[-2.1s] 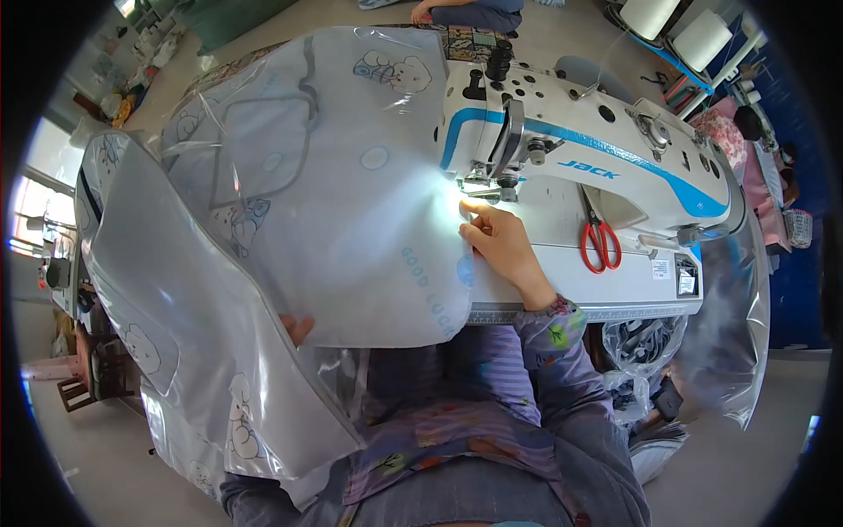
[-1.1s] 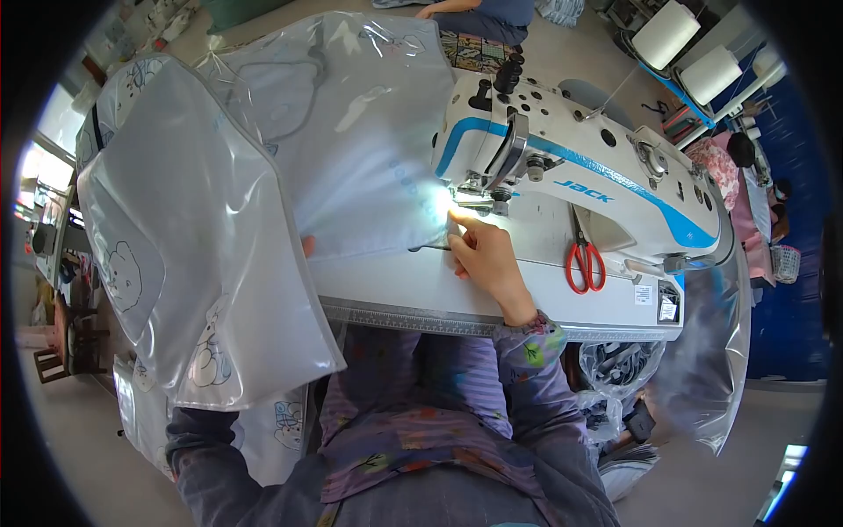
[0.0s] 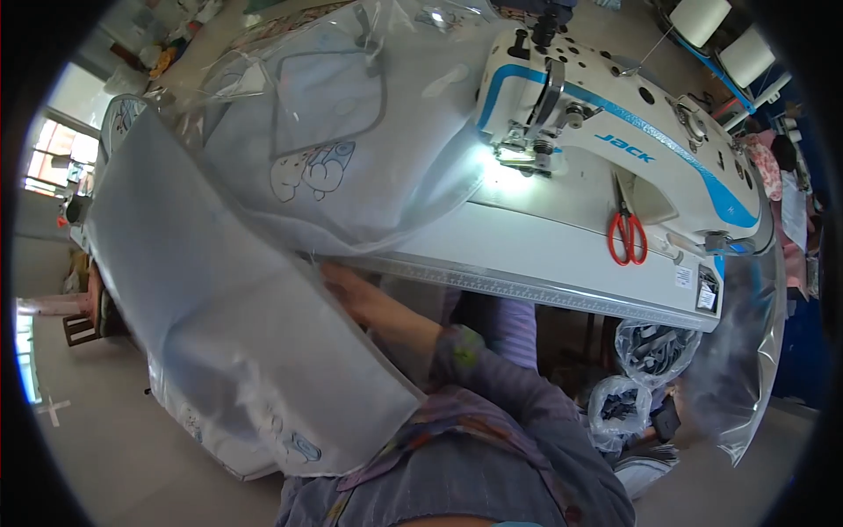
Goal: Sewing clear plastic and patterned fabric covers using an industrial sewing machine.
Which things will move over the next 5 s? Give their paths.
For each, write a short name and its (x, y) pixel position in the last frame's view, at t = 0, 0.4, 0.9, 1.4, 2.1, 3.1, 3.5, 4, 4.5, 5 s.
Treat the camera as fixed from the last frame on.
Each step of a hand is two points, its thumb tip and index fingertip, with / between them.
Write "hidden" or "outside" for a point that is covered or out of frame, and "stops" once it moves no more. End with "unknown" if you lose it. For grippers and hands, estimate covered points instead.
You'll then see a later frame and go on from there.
grey cartoon-print fabric and clear plastic cover: (270, 231) (247, 219) (292, 215) (289, 212) (310, 211) (340, 166) (342, 177) (331, 173) (327, 171) (310, 200)
left hand: (268, 307)/(276, 281) (166, 307)/(165, 286) (119, 219)/(121, 205) (115, 255)/(117, 247) (485, 250)/(491, 205) (450, 182)/(463, 158) (433, 171)/(445, 150) (427, 170)/(440, 147) (427, 183)/(440, 160) (476, 225)/(490, 204)
right hand: (331, 307)/(326, 267) (294, 261)/(288, 259) (394, 345)/(388, 322) (385, 360)/(373, 342) (438, 374)/(429, 346) (422, 375)/(413, 361) (581, 451)/(579, 452) (584, 475)/(581, 472) (603, 403)/(602, 410) (637, 409)/(634, 410)

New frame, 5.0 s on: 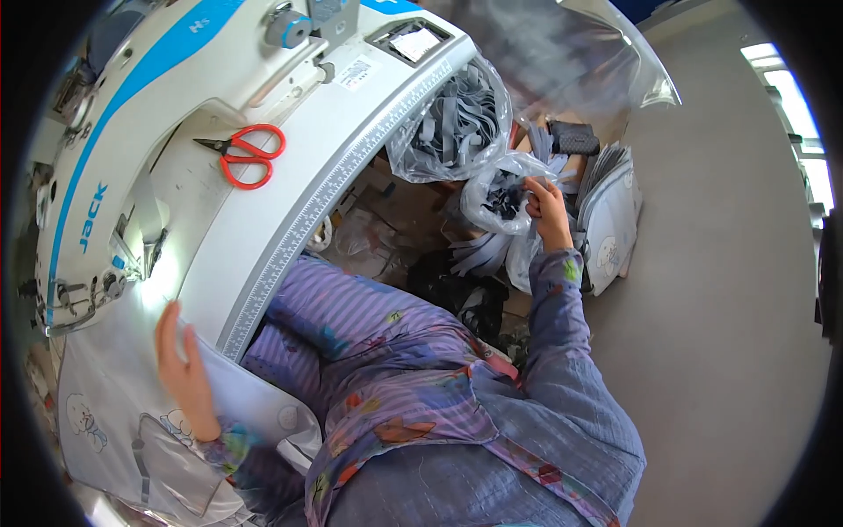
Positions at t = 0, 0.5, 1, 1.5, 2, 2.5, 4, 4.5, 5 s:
grey cartoon-print fabric and clear plastic cover: (138, 415) (138, 415) (138, 415) (138, 415) (138, 415) (138, 415) (163, 447) (154, 435) (144, 415)
short grey strap with black buckle: hidden (190, 310) (159, 349) (166, 358) (183, 329) (184, 332) (157, 339) hidden hidden
short grey strap with black buckle: hidden (231, 221) (200, 198) stops
left hand: (188, 330)/(177, 305) (215, 300)/(231, 287) (157, 335)/(163, 309) (153, 351)/(172, 337) (188, 331)/(202, 334) (194, 329)/(197, 326) (192, 322)/(175, 296) (173, 301)/(163, 282) (158, 299)/(150, 289)
right hand: (523, 180)/(522, 183) (212, 248)/(219, 244) (188, 298)/(203, 298) (193, 345)/(190, 334) (191, 313)/(193, 317) (189, 312)/(196, 314) (193, 273)/(176, 282) (184, 264)/(163, 273) (375, 78)/(387, 69)

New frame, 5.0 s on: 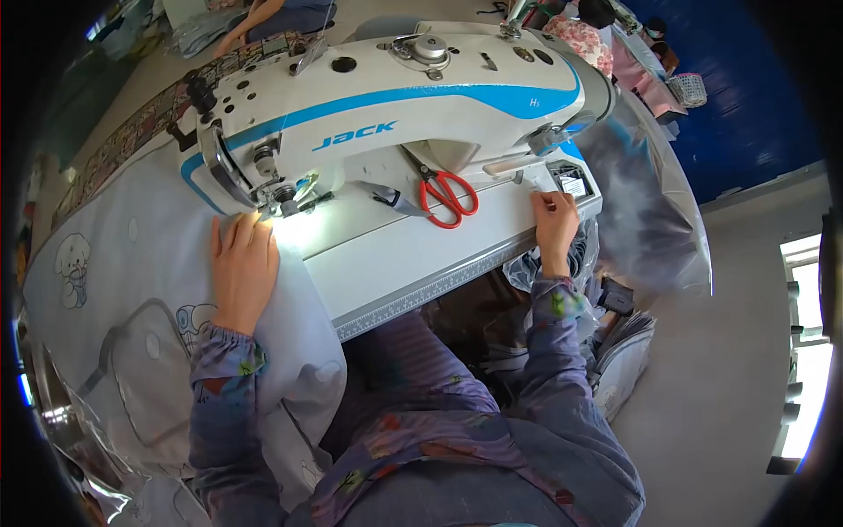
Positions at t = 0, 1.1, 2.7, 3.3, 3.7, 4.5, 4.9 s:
grey cartoon-print fabric and clear plastic cover: (165, 329) (152, 349) (179, 389) (189, 383) (185, 365) (191, 367) (194, 360)
short grey strap with black buckle: hidden (245, 224) (240, 191) (226, 200) (213, 175) (198, 147) (201, 143)
small white label: (548, 200) hidden hidden hidden (224, 191) (217, 150) (220, 146)
left hand: (267, 241)/(265, 227) (292, 266)/(288, 246) (181, 503)/(179, 497) outside/(154, 514) (131, 506)/(127, 482) (180, 450)/(174, 446) (190, 476)/(180, 468)
right hand: (537, 197)/(545, 194) (302, 237)/(302, 231) (332, 418)/(315, 405) (297, 244)/(290, 220) (297, 249)/(291, 228) (299, 269)/(289, 235) (302, 266)/(295, 233)

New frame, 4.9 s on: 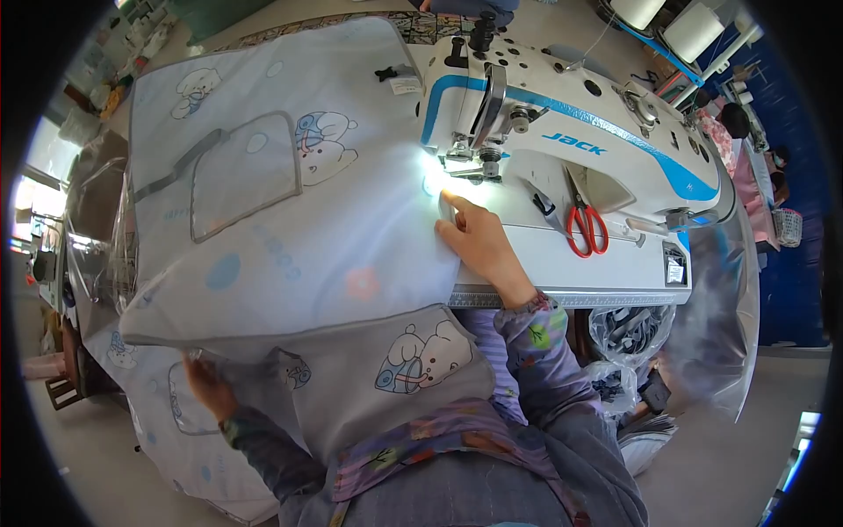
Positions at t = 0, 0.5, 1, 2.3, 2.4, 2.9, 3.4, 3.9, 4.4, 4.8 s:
grey cartoon-print fabric and clear plastic cover: (277, 257) (284, 253) (277, 219) (271, 197) (268, 196) (268, 197) (257, 189) (246, 183) (252, 197) (243, 201)
short grey strap with black buckle: (387, 74) (376, 55) (370, 41) (413, 17) (411, 16) (412, 15) (394, 7) (371, 3) (365, 5) (362, 8)
small white label: (404, 86) (396, 65) (392, 45) (427, 25) (426, 24) (426, 23) (409, 14) (387, 6) (380, 10) (376, 12)
left hand: (195, 358)/(189, 347) (151, 372)/(133, 348) (120, 328)/(96, 320) (419, 189)/(427, 167) (428, 205)/(434, 181) (389, 306)/(406, 288) (353, 245)/(373, 239) (355, 205)/(369, 200) (413, 236)/(408, 225) (428, 220)/(440, 196)
right hand: (442, 225)/(446, 194) (430, 235)/(439, 204) (448, 235)/(441, 209) (453, 196)/(455, 195) (453, 196)/(457, 195) (457, 204)/(453, 195) (465, 204)/(447, 185) (465, 212)/(444, 186) (438, 285)/(428, 261) (340, 364)/(332, 357)

